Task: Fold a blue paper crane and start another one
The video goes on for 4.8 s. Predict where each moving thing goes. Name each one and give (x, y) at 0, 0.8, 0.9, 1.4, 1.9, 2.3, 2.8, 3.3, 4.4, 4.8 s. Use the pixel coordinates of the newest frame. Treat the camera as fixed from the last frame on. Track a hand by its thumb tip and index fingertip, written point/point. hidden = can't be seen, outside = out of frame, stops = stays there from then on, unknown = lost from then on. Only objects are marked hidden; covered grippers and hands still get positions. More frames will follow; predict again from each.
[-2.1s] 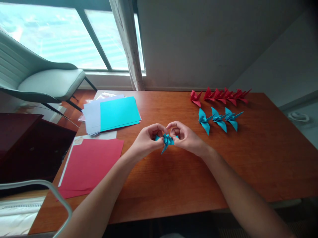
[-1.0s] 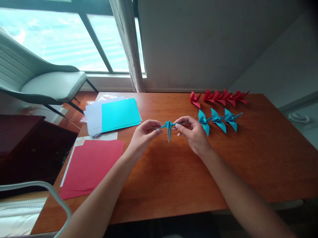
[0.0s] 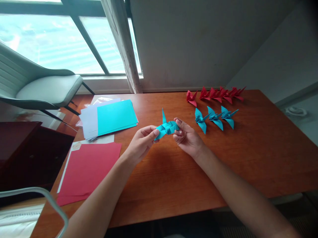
blue paper crane: (167, 128) (162, 123) (162, 122) (162, 128) (161, 128) (158, 123) (162, 124) (167, 131) (169, 129) (170, 124)
left hand: (159, 131)/(159, 136) (153, 125)/(150, 124) (153, 125)/(149, 124) (156, 127)/(153, 125) (155, 126)/(153, 125) (151, 124)/(147, 122) (156, 127)/(152, 126) (163, 136)/(162, 136) (160, 136)/(158, 134) (153, 123)/(159, 128)
right hand: (177, 121)/(177, 120) (179, 119)/(176, 118) (183, 117)/(175, 118) (173, 126)/(173, 124) (180, 130)/(179, 127) (185, 116)/(176, 114) (170, 125)/(172, 122) (169, 128)/(169, 129) (171, 125)/(173, 126) (173, 121)/(175, 122)

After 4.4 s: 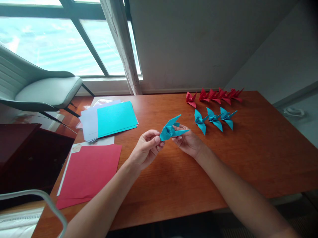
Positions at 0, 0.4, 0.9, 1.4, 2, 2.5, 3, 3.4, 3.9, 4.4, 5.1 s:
blue paper crane: (169, 131) (170, 126) (165, 128) (164, 126) (164, 126) (169, 136) (166, 134) (169, 143) (164, 129) (164, 130) (165, 127)
left hand: (161, 138)/(158, 136) (153, 125)/(160, 130) (157, 130)/(156, 134) (156, 130)/(156, 132) (155, 128)/(153, 126) (161, 134)/(163, 126) (156, 131)/(156, 123) (160, 139)/(163, 130) (154, 126)/(153, 125) (152, 124)/(153, 126) (155, 131)/(153, 137)
right hand: (171, 126)/(173, 127) (174, 122)/(175, 124) (178, 120)/(178, 128) (177, 121)/(175, 125) (173, 123)/(174, 125) (173, 128)/(171, 124) (173, 127)/(173, 125) (173, 133)/(172, 129) (174, 123)/(176, 123) (174, 123)/(177, 124) (172, 125)/(175, 125)

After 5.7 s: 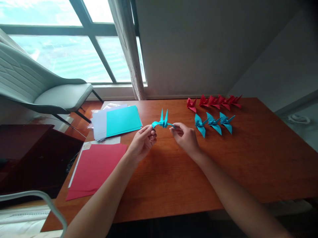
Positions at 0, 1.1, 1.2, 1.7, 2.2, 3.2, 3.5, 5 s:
blue paper crane: (163, 124) (168, 129) (167, 129) (167, 129) (167, 131) (168, 131) (168, 127) (165, 132)
left hand: (154, 127)/(154, 129) (165, 136)/(161, 124) (165, 136)/(163, 124) (166, 139)/(166, 127) (168, 139)/(165, 133) (167, 138)/(164, 134) (166, 137)/(165, 128) (153, 126)/(156, 126)

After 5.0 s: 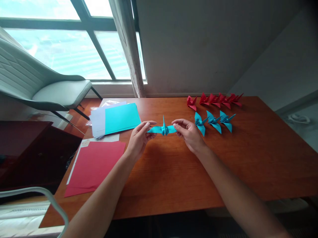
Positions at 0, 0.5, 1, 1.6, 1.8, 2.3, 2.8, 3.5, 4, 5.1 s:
blue paper crane: (164, 130) (165, 131) (164, 131) (162, 126) (160, 126) (161, 130) (167, 137) (165, 141) (162, 144) (169, 145)
left hand: (152, 124)/(155, 124) (154, 124)/(157, 129) (159, 129)/(158, 137) (147, 122)/(148, 133) (142, 120)/(145, 133) (147, 123)/(149, 135) (154, 124)/(154, 135) (164, 133)/(160, 133) (163, 134)/(164, 137) (170, 138)/(166, 140)
right hand: (172, 124)/(173, 124) (172, 125)/(171, 125) (171, 127)/(170, 125) (179, 123)/(178, 123) (181, 123)/(179, 124) (178, 121)/(175, 121) (171, 134)/(170, 134) (165, 136)/(166, 135) (169, 136)/(165, 136) (165, 136)/(166, 137)

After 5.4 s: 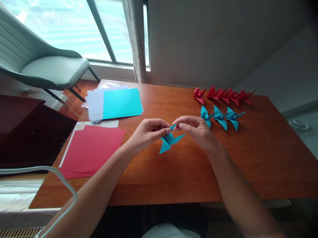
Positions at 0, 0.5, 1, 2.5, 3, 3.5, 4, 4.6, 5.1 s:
blue paper crane: (169, 140) (166, 148) (168, 146) (167, 147) (168, 134) (168, 120) (170, 135) (171, 146) (172, 145)
left hand: (174, 131)/(173, 132) (173, 137)/(172, 139) (174, 137)/(174, 138) (176, 138)/(173, 139) (161, 114)/(163, 116) (172, 132)/(173, 126) (172, 126)/(170, 127) (178, 137)/(174, 137) (177, 137)/(174, 136)
right hand: (179, 125)/(173, 126) (175, 138)/(174, 135) (175, 135)/(174, 133) (174, 135)/(172, 134) (179, 124)/(176, 124) (181, 116)/(180, 114) (183, 117)/(181, 123) (179, 133)/(178, 131) (178, 132)/(179, 131)

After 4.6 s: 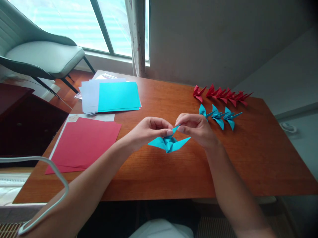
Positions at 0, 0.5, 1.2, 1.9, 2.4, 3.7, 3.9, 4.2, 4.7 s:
left hand: (177, 134)/(172, 133) (175, 134)/(172, 132) (175, 139)/(172, 138) (173, 137)/(171, 136) (175, 136)/(171, 137) (176, 139)/(171, 140) stops
right hand: (178, 130)/(177, 127) (177, 128)/(178, 127) (175, 136)/(176, 134) (174, 136)/(173, 133) (176, 134)/(176, 131) (175, 139)/(176, 135) (176, 139)/(176, 135) (175, 138)/(175, 135) (174, 137)/(174, 136)

